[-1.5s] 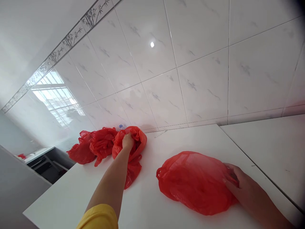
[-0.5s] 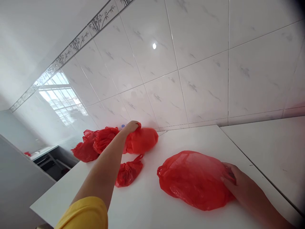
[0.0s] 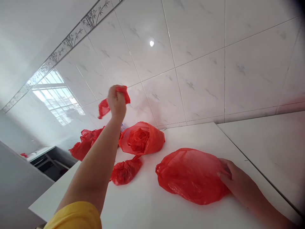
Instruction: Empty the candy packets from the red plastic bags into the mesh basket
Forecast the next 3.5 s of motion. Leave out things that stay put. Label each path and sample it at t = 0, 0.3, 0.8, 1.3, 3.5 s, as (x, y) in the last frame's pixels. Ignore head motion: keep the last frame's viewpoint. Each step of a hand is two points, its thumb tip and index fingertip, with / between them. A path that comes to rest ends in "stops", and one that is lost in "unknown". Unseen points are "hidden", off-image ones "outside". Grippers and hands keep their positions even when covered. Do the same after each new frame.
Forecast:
open red plastic bag: (193, 176) (198, 176) (204, 177) (202, 177) (196, 163)
small empty red plastic bag: (153, 128) (165, 127) (175, 134) stops
right hand: (221, 172)/(218, 163) (231, 171)/(224, 161) (238, 169)/(233, 160) (235, 168)/(232, 161) (235, 166)/(237, 158)

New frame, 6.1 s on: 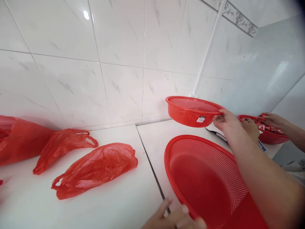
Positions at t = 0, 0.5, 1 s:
red mesh basket: (194, 111) (199, 95) (196, 178)
red mesh basket: (210, 181) (186, 141) (186, 141)
left hand: outside (190, 192)/(190, 166) (119, 217)/(128, 200)
right hand: (221, 110)/(221, 111) (246, 99)/(240, 96) (246, 191)/(240, 179)

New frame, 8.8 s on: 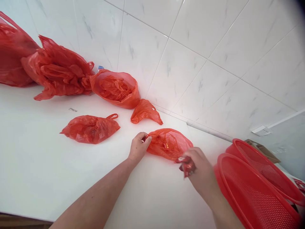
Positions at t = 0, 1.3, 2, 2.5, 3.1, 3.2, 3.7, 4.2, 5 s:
open red plastic bag: (169, 144) (165, 146) (165, 148) (163, 148) (162, 153) stops
dark red candy packet with white label: (187, 165) (164, 143) (162, 143) (163, 146) (164, 151) stops
dark red candy packet with round logo: hidden (163, 132) hidden hidden hidden hidden (157, 142) (156, 141) (160, 142)
left hand: (150, 137)/(148, 141) (161, 151)/(167, 144) (162, 137)/(164, 136) (160, 143)/(159, 136) (161, 141)/(159, 140) (163, 146)/(160, 140) (157, 144)/(159, 140) (160, 144)/(156, 139) (159, 135)/(157, 139)
right hand: (189, 164)/(183, 160) (172, 151)/(168, 145) (175, 152)/(168, 143) (173, 150)/(170, 142) (173, 150)/(170, 142) (173, 150)/(171, 140) (174, 149)/(171, 143) (168, 167)/(169, 156) (174, 147)/(173, 141)

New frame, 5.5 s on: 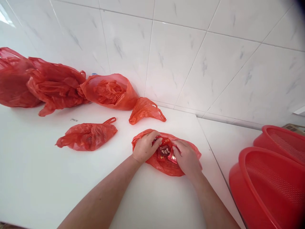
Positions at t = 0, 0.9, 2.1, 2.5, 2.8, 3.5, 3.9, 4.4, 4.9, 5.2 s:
dark red candy packet with white label: (165, 151) (165, 152) (174, 146) (176, 144) (176, 144) (167, 145) stops
dark red candy packet with round logo: (155, 141) (159, 143) (157, 140) (157, 141) (157, 141) (155, 141) (159, 136) (158, 137) (156, 135) (156, 136)
red candy packet with gold lettering: (164, 157) (164, 157) (164, 157) (164, 157) (164, 157) (164, 157) (164, 157) (164, 157) (167, 157) (176, 146)
left hand: (160, 139)/(161, 136) (155, 148)/(164, 143) (159, 145)/(159, 139) (158, 147)/(158, 138) (157, 144)/(158, 139) (156, 142)/(158, 138) (155, 136)/(158, 134) (155, 134)/(158, 137) (152, 131)/(155, 133) (153, 132)/(155, 134)
right hand: (176, 146)/(171, 141) (173, 146)/(169, 146) (174, 147)/(169, 145) (176, 146)/(178, 152) (177, 145)/(178, 150) (175, 156)/(170, 144) (180, 149)/(174, 142) (171, 151)/(169, 148) (167, 158)/(169, 158) (175, 148)/(174, 145)

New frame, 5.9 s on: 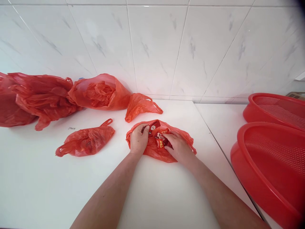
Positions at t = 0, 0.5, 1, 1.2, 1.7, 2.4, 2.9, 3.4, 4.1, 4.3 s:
dark red candy packet with white label: (162, 137) (162, 141) (162, 141) (162, 141) (162, 141) (162, 141) (162, 141) (162, 141) (168, 132) (169, 132)
dark red candy packet with round logo: (152, 128) (153, 129) (154, 129) (155, 131) stops
left hand: (148, 127)/(150, 127) (149, 127)/(151, 129) (149, 128)/(151, 129) (150, 129)/(151, 128) (149, 127)/(149, 124) (153, 131)/(155, 131) stops
right hand: (168, 146)/(161, 136) (169, 134)/(163, 128) (170, 137)/(168, 136) (170, 135)/(170, 135) (172, 133)/(171, 133) (172, 134)/(168, 131) (170, 138)/(165, 134) (171, 134)/(171, 135) (173, 134)/(168, 132) (175, 131)/(171, 130)

